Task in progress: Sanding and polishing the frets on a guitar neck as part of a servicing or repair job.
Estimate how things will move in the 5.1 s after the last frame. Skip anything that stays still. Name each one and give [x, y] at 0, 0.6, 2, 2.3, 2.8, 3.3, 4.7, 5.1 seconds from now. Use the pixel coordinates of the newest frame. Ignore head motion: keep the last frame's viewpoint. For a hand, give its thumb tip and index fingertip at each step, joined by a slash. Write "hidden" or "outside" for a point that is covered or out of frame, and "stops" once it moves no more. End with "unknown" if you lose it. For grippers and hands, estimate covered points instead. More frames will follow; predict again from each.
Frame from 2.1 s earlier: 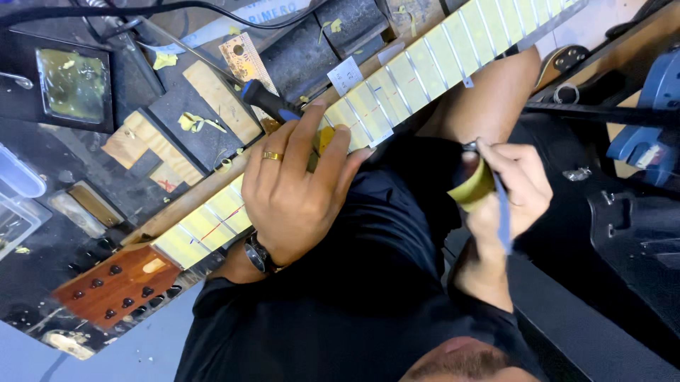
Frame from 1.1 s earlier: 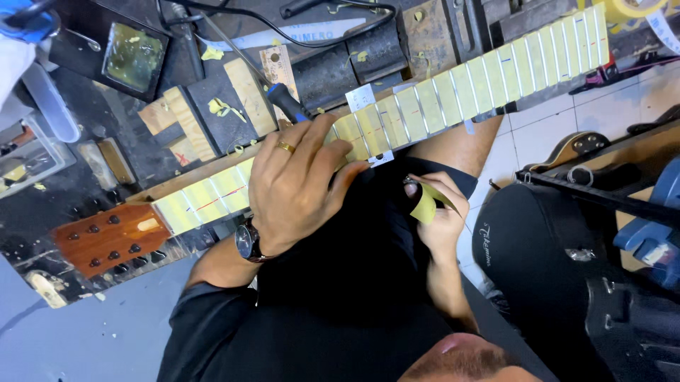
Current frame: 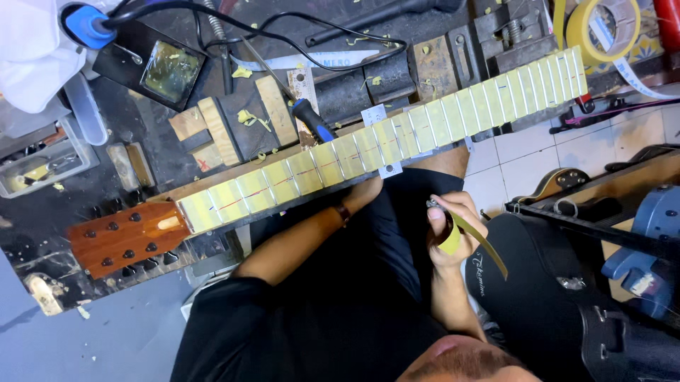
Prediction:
grey sandpaper strip with yellow backing: [459, 232] [447, 237] [450, 252] [464, 259] [466, 252] [469, 251] [450, 265] [451, 263]
small metal-tipped fret tool: [431, 204] [430, 206] [425, 223] [424, 233] [425, 232] [423, 232] [420, 226] [418, 228]
left hand: [387, 162]/[381, 170] [407, 152]/[400, 154] [429, 245]/[424, 231] [428, 245]/[421, 237] [425, 237]/[423, 228] [424, 238]/[421, 234] stops
right hand: [428, 206]/[432, 199] [427, 208]/[431, 202] [425, 228]/[428, 218] [425, 242]/[424, 226] [426, 238]/[427, 231] [427, 241]/[426, 233] [422, 248]/[431, 229] [413, 246]/[424, 226]

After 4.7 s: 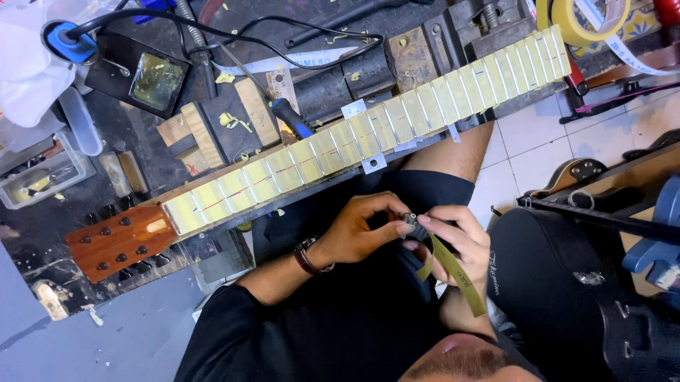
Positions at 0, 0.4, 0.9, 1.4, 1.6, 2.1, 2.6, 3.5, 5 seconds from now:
grey sandpaper strip with yellow backing: [442, 257] [443, 254] [471, 253] [473, 256] [473, 258] [478, 263] [478, 265] [464, 245] [430, 250]
small metal-tipped fret tool: [410, 219] [408, 221] [432, 210] [435, 213] [437, 214] [435, 220] [439, 226] [427, 227] hidden
left hand: [410, 226]/[412, 221] [409, 228]/[412, 223] [435, 224]/[431, 215] [436, 229]/[429, 211] [437, 230]/[429, 213] [439, 238]/[434, 218] [445, 238]/[438, 228] [433, 233]/[432, 217] [397, 222]/[399, 222]
right hand: [414, 242]/[421, 221] [405, 239]/[415, 219] [422, 226]/[445, 207] [424, 227]/[445, 213] [426, 233]/[445, 215] [437, 240]/[443, 226] [430, 237]/[448, 226] [429, 244]/[434, 228] [407, 232]/[395, 222]

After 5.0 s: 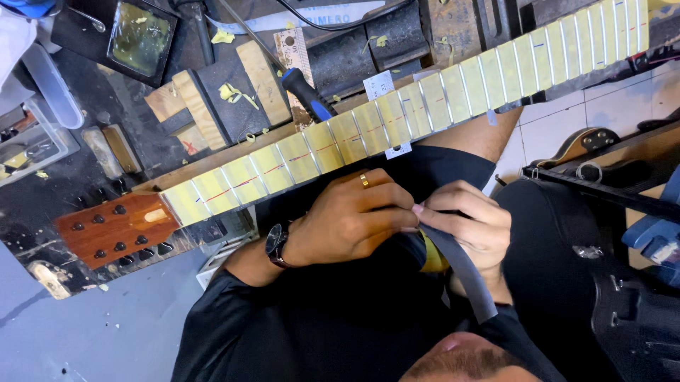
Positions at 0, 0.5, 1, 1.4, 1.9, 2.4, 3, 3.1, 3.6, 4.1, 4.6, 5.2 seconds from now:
grey sandpaper strip with yellow backing: [450, 257] [451, 231] [437, 198] [416, 193] [382, 177] [362, 141] [369, 155] [391, 189] [387, 179] [379, 165] [370, 151] [372, 155]
small metal-tipped fret tool: hidden [410, 196] [422, 146] [413, 138] [406, 113] [397, 79] [399, 90] [412, 128] [411, 119] [407, 103] [403, 87] [403, 90]
left hand: [417, 225]/[418, 222] [396, 222]/[397, 207] [382, 158]/[369, 125] [376, 145]/[367, 121] [365, 137]/[343, 105] [338, 123]/[344, 102] [344, 128]/[345, 103] [368, 137]/[347, 104] [367, 134]/[347, 106] [359, 136]/[348, 107] [346, 116]/[349, 101] [365, 134]/[347, 101]
right hand: [428, 237]/[412, 220] [415, 206]/[410, 192] [415, 152]/[429, 141] [410, 141]/[419, 135] [405, 113]/[413, 111] [403, 90]/[405, 81] [410, 92]/[407, 93] [407, 132]/[419, 127] [410, 122]/[417, 117] [410, 107]/[415, 107] [411, 98]/[411, 87] [407, 100]/[408, 93]

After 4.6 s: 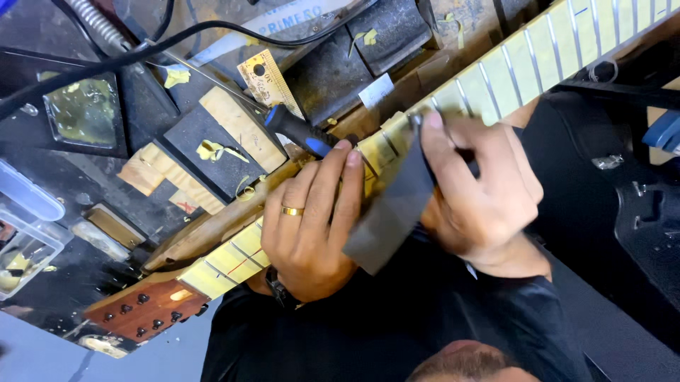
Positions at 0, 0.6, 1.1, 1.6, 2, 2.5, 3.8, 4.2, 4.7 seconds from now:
grey sandpaper strip with yellow backing: [393, 204] [398, 210] [378, 186] [368, 176] [420, 231] [443, 245] [461, 261] [472, 231] [484, 228]
small metal-tipped fret tool: [416, 120] [418, 125] [406, 101] [399, 93] [433, 153] [437, 197] [440, 217] [446, 189] [462, 189]
left hand: [359, 176]/[357, 154] [388, 200]/[355, 155] [361, 171]/[357, 156] [378, 181]/[351, 164] [392, 194]/[360, 160] [398, 193]/[357, 160] [386, 177]/[347, 149] [385, 179]/[352, 157] [381, 180]/[346, 155]
right hand: [429, 133]/[426, 117] [425, 139]/[425, 126] [422, 122]/[417, 102] [412, 96]/[407, 97] [433, 145]/[440, 149] [433, 204]/[440, 200] [437, 233]/[444, 218] [438, 205]/[449, 189] [457, 195]/[466, 189]

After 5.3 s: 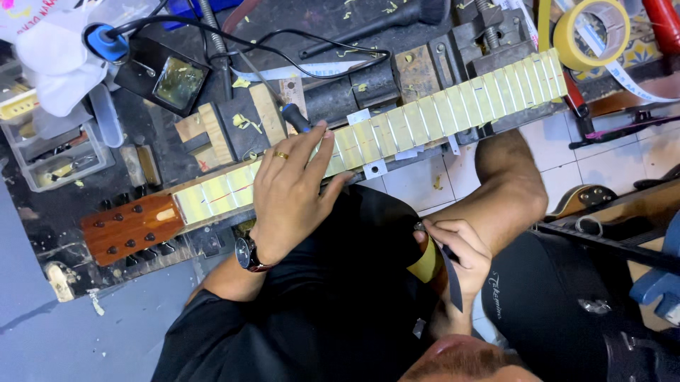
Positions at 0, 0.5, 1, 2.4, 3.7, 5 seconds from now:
grey sandpaper strip with yellow backing: [439, 263] [411, 281] [412, 303] [413, 306] [440, 279] [444, 238]
small metal-tipped fret tool: [419, 226] [378, 246] [375, 270] [389, 260] [405, 236] [405, 212]
left hand: [348, 170]/[330, 139] [372, 259]/[373, 241] [371, 281]/[381, 265] [388, 268]/[389, 261] [409, 259]/[399, 233] [414, 221]/[406, 210]
right hand: [413, 231]/[419, 226] [374, 253]/[382, 241] [385, 291]/[386, 269] [381, 272]/[393, 253] [404, 265]/[414, 230] [410, 243]/[425, 207]

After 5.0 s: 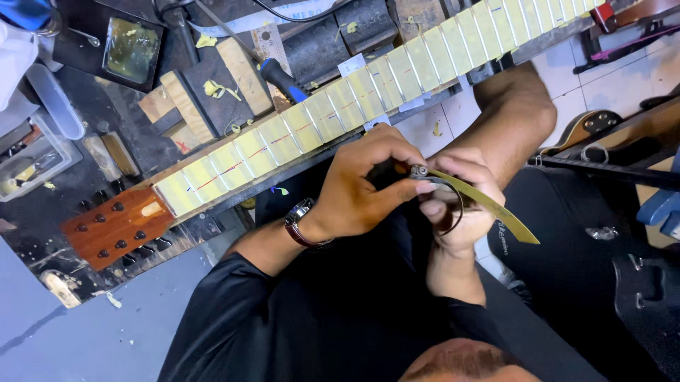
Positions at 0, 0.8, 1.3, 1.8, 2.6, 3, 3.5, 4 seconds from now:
grey sandpaper strip with yellow backing: [467, 196] [455, 255] [420, 257] [423, 242] [419, 188] [401, 173] [330, 126] [343, 156]
small metal-tipped fret tool: [420, 172] [407, 228] hidden hidden [392, 144] [379, 129] [353, 68] [368, 98]
left hand: [433, 182]/[421, 170] [417, 237]/[413, 217] [404, 220]/[392, 222] [397, 217]/[396, 211] [326, 130]/[317, 120] [332, 130]/[318, 105] [307, 116]/[310, 96] [296, 118]/[310, 104]
right hand: [428, 206]/[439, 162] [450, 248]/[426, 223] [419, 226]/[407, 219] [398, 222]/[396, 207] [384, 154]/[400, 140] [375, 137]/[385, 126] [344, 83]/[359, 74] [377, 96]/[374, 95]

